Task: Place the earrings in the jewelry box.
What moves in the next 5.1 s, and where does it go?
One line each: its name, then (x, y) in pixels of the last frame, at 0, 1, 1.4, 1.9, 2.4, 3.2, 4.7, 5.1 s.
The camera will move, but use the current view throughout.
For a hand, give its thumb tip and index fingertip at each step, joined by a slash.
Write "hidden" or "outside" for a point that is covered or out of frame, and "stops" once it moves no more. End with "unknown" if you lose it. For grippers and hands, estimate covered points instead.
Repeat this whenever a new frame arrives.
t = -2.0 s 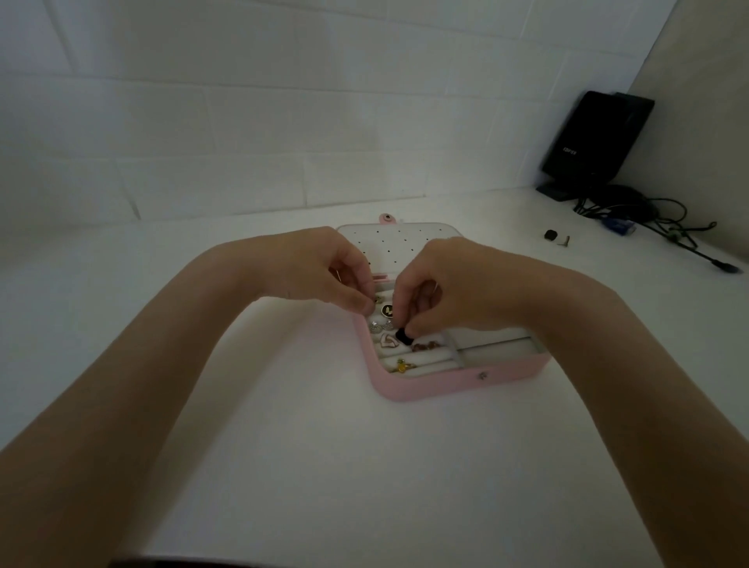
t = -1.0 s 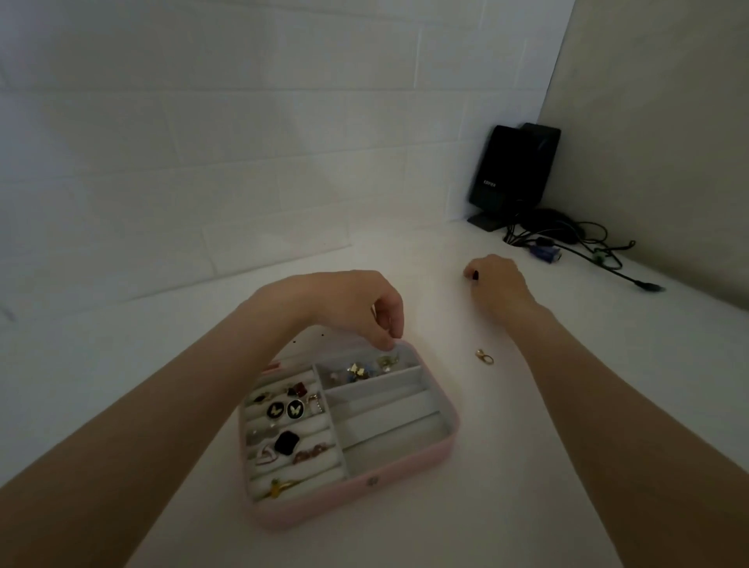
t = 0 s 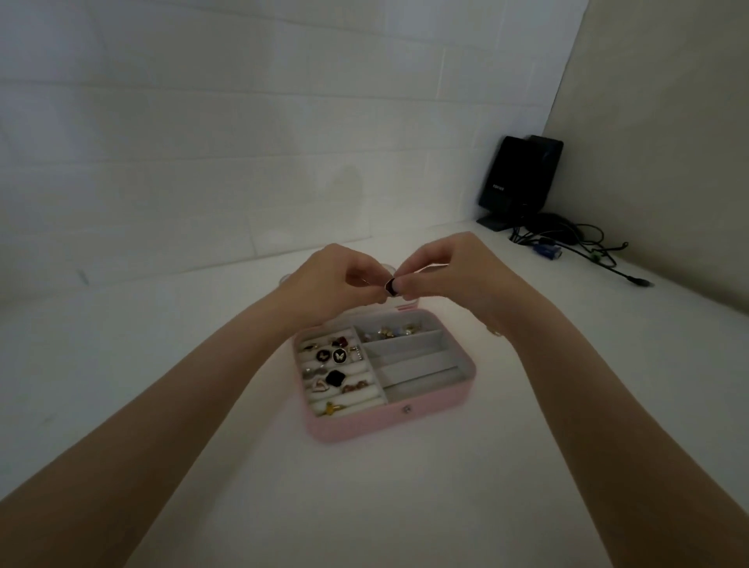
black square earring: (392, 287) (377, 287) (353, 459) (360, 436) (367, 412) (366, 363) (353, 373) (353, 373)
left hand: (393, 292)/(402, 288) (382, 298)/(379, 303) (342, 338)/(344, 337) (346, 336)/(347, 338) (361, 355)/(365, 363) (339, 355)/(333, 342) (348, 331)/(329, 324) (372, 301)/(371, 293)
right hand: (396, 286)/(397, 280) (380, 298)/(379, 289) (351, 367)/(346, 358) outside/(329, 544) (375, 414)/(351, 428) (369, 368)/(346, 352) (358, 316)/(364, 320) (407, 328)/(400, 326)

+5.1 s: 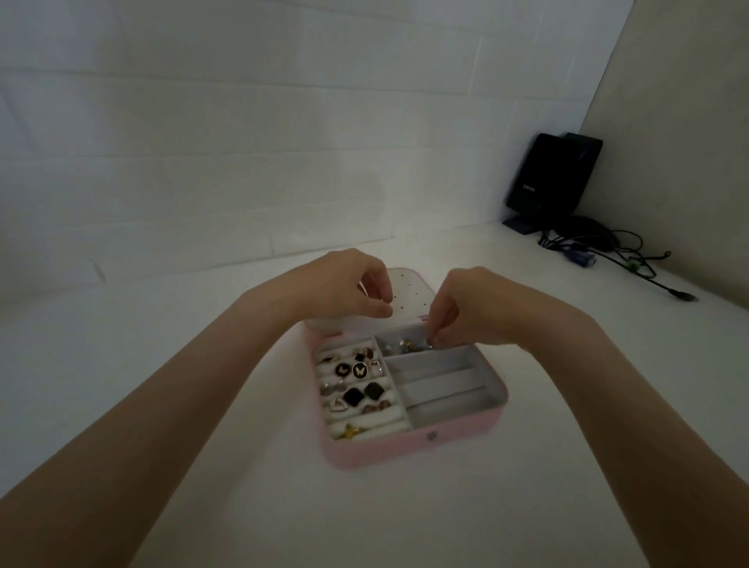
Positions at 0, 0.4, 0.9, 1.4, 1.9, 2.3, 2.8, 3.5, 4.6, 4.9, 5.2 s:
gold loop earring: (524, 346) (524, 346) (524, 346) (524, 346) (524, 346) (524, 346) (524, 346) (524, 346) (488, 322) (464, 306) (455, 300)
pearl drop earring: hidden (412, 342) (425, 313) (439, 329) (443, 330) (445, 342) hidden hidden hidden hidden hidden
small pearl earring: hidden hidden hidden (419, 347) (416, 327) (410, 345) hidden hidden hidden hidden hidden
left hand: (394, 311)/(393, 303) (408, 318)/(405, 310) (421, 318)/(428, 317) (423, 340)/(426, 339) (422, 314)/(422, 322) (417, 336)/(423, 342) (417, 302)/(421, 311) (444, 311)/(448, 313) (478, 322)/(481, 322) (465, 315)/(462, 313) (452, 300)/(453, 300)
right hand: (431, 342)/(423, 338) (413, 334)/(408, 335) (429, 306)/(427, 311) (443, 315)/(440, 321) (439, 316)/(438, 320) (448, 329)/(440, 327) (428, 348)/(432, 327) (449, 308)/(464, 319) (495, 326)/(495, 316) (468, 312)/(464, 305) (455, 313)/(452, 308)

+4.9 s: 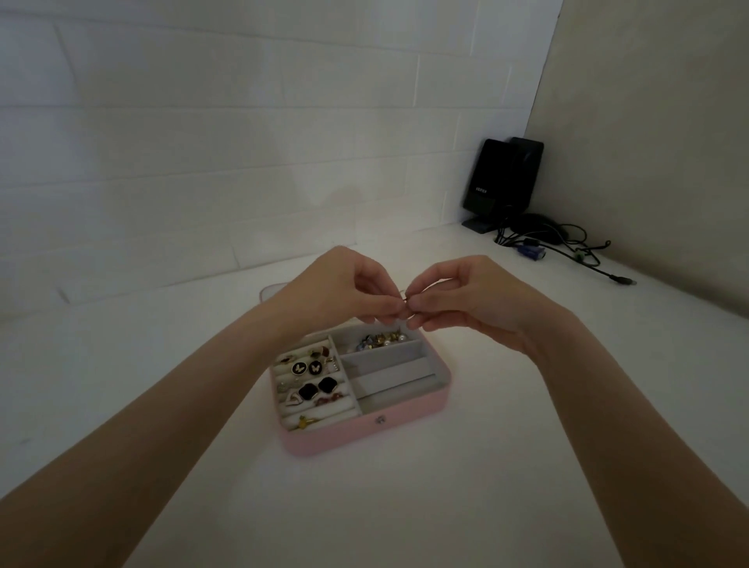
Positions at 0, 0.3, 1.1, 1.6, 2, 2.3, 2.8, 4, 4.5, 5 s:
gold loop earring: (405, 300) (396, 295) (375, 275) hidden hidden hidden hidden hidden hidden hidden
left hand: (407, 308)/(404, 307) (394, 296)/(395, 295) (359, 275)/(359, 278) (332, 297)/(336, 298) (305, 296)/(315, 295) (329, 289)/(338, 291) (345, 332)/(356, 340) (369, 385)/(356, 382) (362, 352)/(345, 348) (356, 352)/(344, 356)
right hand: (409, 306)/(406, 299) (397, 307)/(395, 302) (372, 281)/(376, 285) (370, 323)/(386, 325) (344, 343)/(363, 339) (358, 314)/(372, 323) (355, 341)/(345, 353) (406, 382)/(406, 371) (402, 342)/(401, 334) (406, 347)/(401, 341)

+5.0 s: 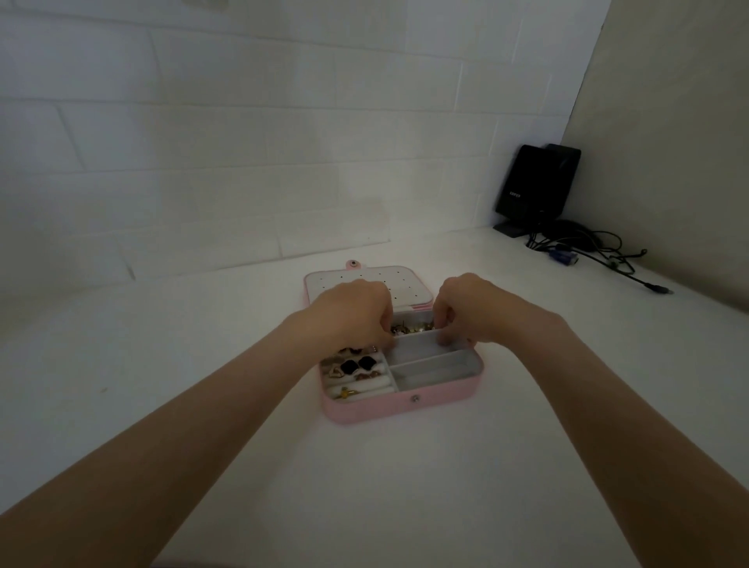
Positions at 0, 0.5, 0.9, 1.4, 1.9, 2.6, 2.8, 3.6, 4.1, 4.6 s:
left hand: (393, 337)/(381, 340) (357, 327)/(358, 331) (346, 356)/(347, 353) (323, 320)/(325, 325) (336, 331)/(355, 326) (350, 329)/(359, 326) (350, 330)/(361, 325) (339, 320)/(347, 319) (333, 329)/(340, 326) (337, 330)/(340, 324)
right hand: (439, 337)/(435, 331) (363, 343)/(362, 333) (354, 354)/(351, 348) (350, 341)/(354, 339) (354, 328)/(348, 325) (358, 333)/(357, 327) (359, 328)/(360, 327) (349, 331)/(351, 329) (356, 333)/(358, 327) (346, 333)/(335, 332)

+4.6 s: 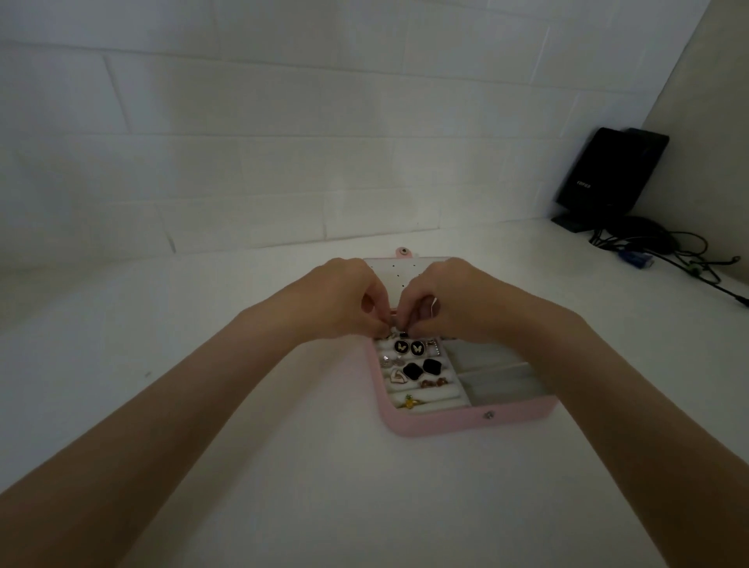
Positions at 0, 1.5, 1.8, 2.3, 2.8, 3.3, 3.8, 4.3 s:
pink jewelry box: (452, 351) (452, 351) (452, 351) (450, 291) (465, 360) (464, 374) (463, 369) (461, 356)
left hand: (395, 327)/(396, 320) (365, 286)/(361, 274) (359, 302)/(352, 277) (373, 229)/(372, 202) (406, 355)/(414, 303) (438, 378)/(418, 306) (444, 376)/(419, 297) (439, 364)/(418, 282)
right hand: (405, 331)/(392, 329) (497, 269)/(490, 268) (479, 296)/(488, 285) (490, 236)/(492, 220) (487, 346)/(483, 314) (438, 378)/(442, 316) (435, 371)/(443, 312) (443, 362)/(447, 306)

